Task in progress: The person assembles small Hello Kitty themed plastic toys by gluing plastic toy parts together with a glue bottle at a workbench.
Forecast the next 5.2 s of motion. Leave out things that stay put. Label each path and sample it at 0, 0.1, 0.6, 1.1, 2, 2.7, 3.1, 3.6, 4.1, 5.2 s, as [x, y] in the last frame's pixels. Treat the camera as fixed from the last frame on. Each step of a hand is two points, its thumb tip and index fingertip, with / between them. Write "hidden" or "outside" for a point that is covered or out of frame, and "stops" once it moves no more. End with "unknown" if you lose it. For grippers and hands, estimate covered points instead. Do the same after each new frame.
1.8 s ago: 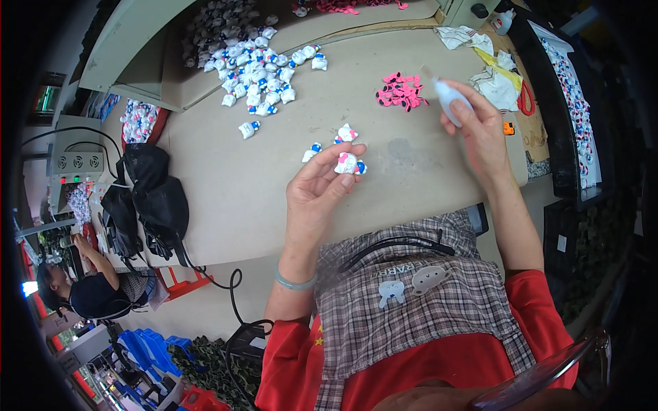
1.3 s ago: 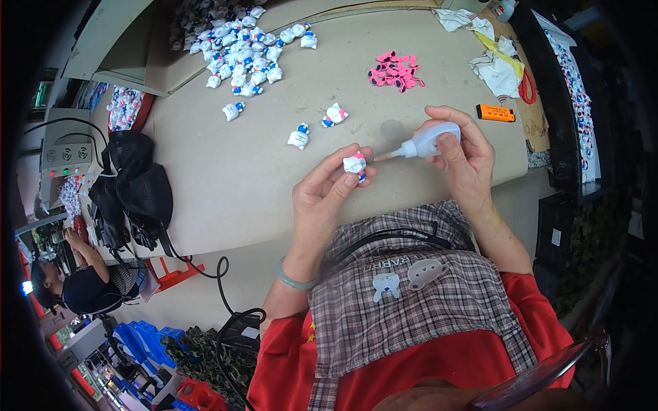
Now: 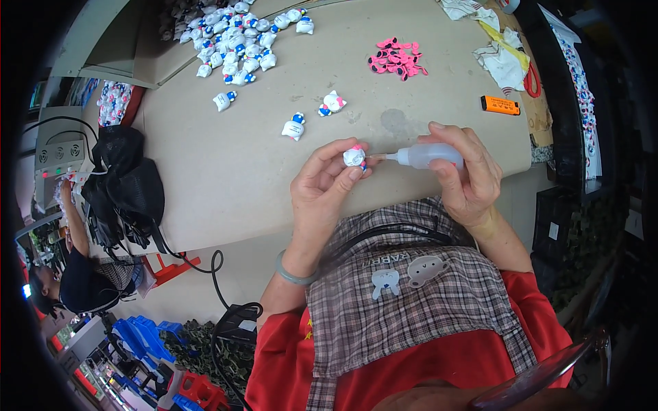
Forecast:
translucent glue bottle: [430, 156] [434, 157] [427, 159] [425, 157] [428, 156] [429, 154] [429, 157] [426, 156] [454, 114] [441, 77]
right hand: [426, 160]/[436, 122] [430, 162]/[440, 124] [422, 165]/[434, 127] [419, 164]/[431, 125] [422, 162]/[434, 123] [422, 158]/[436, 122] [425, 162]/[435, 125] [421, 161]/[432, 123] [448, 122]/[454, 94] [433, 78]/[431, 68]

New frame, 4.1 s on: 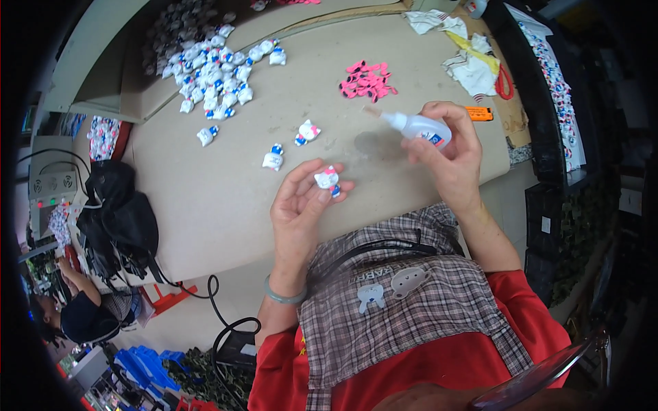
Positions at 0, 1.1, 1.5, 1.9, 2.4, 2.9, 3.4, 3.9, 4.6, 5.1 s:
translucent glue bottle: [424, 129] [412, 93] [400, 161] [386, 174] [382, 175] [378, 173] [478, 78] [447, 137] [427, 189] [525, 83]
white Hello Kitty figurine: [328, 180] [335, 183] [342, 180] [347, 182] [347, 184] [344, 181] [337, 187] [356, 185] [358, 184] [275, 187]
pink toy sunglasses: hidden hidden [361, 177] [351, 189] [350, 187] [350, 179] [352, 184] [354, 189] [355, 187] hidden
white and yellow rag: [473, 72] [473, 72] [473, 72] [473, 72] [473, 72] [473, 72] [468, 67] [397, 128] [381, 175] [493, 73]
left hand: [329, 189]/[325, 162] [335, 193]/[334, 165] [340, 190]/[339, 162] [345, 193]/[342, 164] [350, 195]/[347, 169] [343, 189]/[341, 170] [338, 196]/[336, 172] [359, 197]/[354, 166] [356, 194]/[353, 166] [271, 194]/[264, 172]
right hand: [418, 139]/[422, 111] [404, 96]/[401, 86] [373, 180]/[373, 172] [361, 190]/[363, 183] [360, 185]/[371, 178] [354, 180]/[368, 168] [471, 81]/[473, 67] [424, 146]/[423, 133] [403, 189]/[395, 174] [512, 78]/[516, 63]

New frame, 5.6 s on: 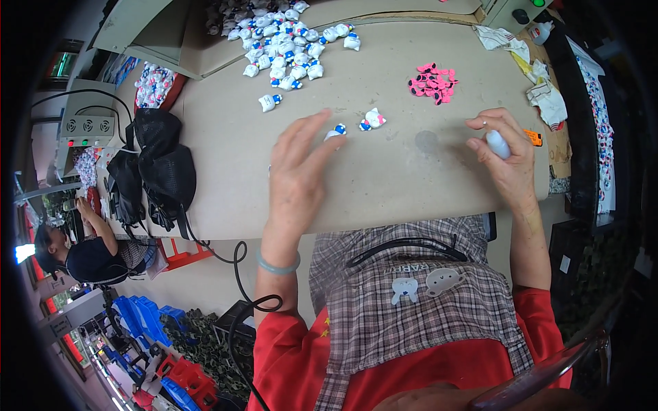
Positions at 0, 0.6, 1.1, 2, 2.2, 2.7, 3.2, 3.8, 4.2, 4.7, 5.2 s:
translucent glue bottle: [498, 143] [467, 157] [468, 161] [455, 172] [451, 173] [452, 171] [453, 171] [453, 171] [449, 168] [493, 127] [451, 103]
white Hello Kitty figurine: [303, 170] [275, 176] stops
white Hello Kitty figurine: [336, 134] [367, 166] [387, 169] [387, 170] [389, 169] [386, 170] [384, 172] [381, 171] [383, 170] stops
left hand: [314, 161]/[334, 139] [352, 153]/[373, 137] [386, 177]/[387, 149] [388, 178]/[386, 151] [390, 177]/[388, 151] [386, 178]/[388, 153] [382, 181]/[387, 155] [380, 178]/[386, 155] [382, 177]/[387, 153] stops
right hand: [471, 143]/[474, 124] [460, 161]/[456, 134] [467, 163]/[468, 134] [446, 175]/[457, 144] [441, 177]/[454, 145] [442, 176]/[458, 145] [444, 176]/[457, 146] [443, 173]/[456, 144] [441, 170]/[451, 140] [480, 131]/[482, 118] [445, 107]/[447, 94]

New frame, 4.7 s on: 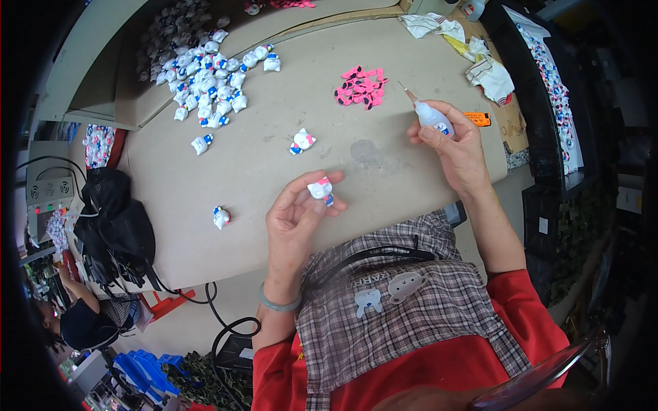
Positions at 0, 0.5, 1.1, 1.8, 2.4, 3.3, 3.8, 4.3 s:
translucent glue bottle: [433, 119] [385, 103] [394, 119] [379, 175] [379, 182] [371, 180] [369, 175] [369, 168]
white Hello Kitty figurine: [322, 191] [327, 191] [327, 190] [338, 185] [343, 188] [340, 189] [334, 192] [324, 190]
pink toy sunglasses: hidden hidden [378, 126] [340, 193] [348, 194] [345, 194] [336, 194] [326, 194]
left hand: [324, 201]/[323, 171] [328, 200]/[328, 171] [329, 201]/[329, 171] [337, 197]/[334, 170] [345, 200]/[342, 174] [346, 202]/[340, 180] [336, 200]/[331, 178] [317, 196]/[324, 175]
right hand: [419, 126]/[420, 112] [379, 109]/[380, 94] [390, 125]/[380, 116] [353, 195]/[358, 186] [363, 195]/[360, 183] [357, 192]/[366, 179] [345, 190]/[358, 178] [340, 190]/[346, 177]

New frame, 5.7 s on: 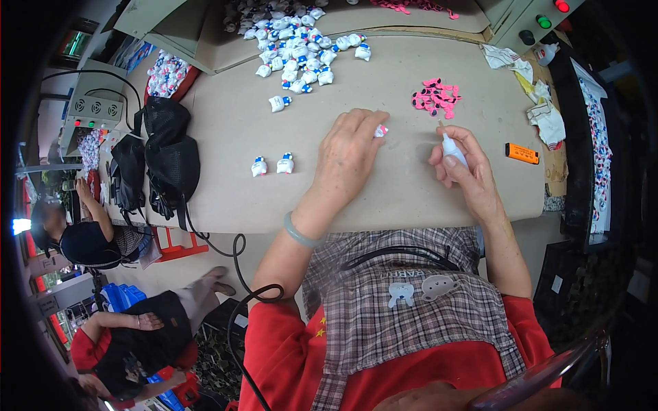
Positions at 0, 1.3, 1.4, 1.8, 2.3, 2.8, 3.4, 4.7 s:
translucent glue bottle: [453, 153] [454, 176] stops
white Hello Kitty figurine: [379, 130] hidden hidden [389, 173] stops
right hand: [443, 157]/[440, 140] [451, 178]/[459, 152] [450, 178]/[459, 152] [449, 179]/[458, 154] [445, 178]/[456, 153] stops

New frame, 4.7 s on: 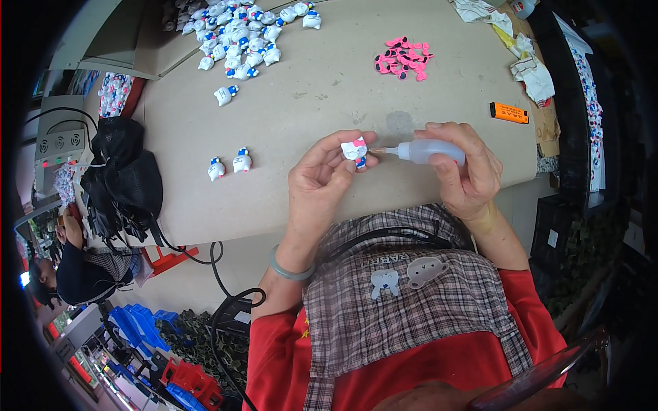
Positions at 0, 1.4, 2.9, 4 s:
translucent glue bottle: [431, 152] [445, 118] [452, 152] [531, 86]
white Hello Kitty figurine: [356, 151] [359, 144] [390, 160] [386, 161]
white and yellow rag: [533, 77] [533, 77] [421, 141] [509, 66]
left hand: [353, 160]/[358, 133] [359, 161]/[358, 127] [389, 176]/[386, 141] [381, 172]/[386, 144]
right hand: [423, 154]/[434, 123] [437, 128]/[431, 100] [438, 150]/[441, 133] [503, 78]/[509, 63]

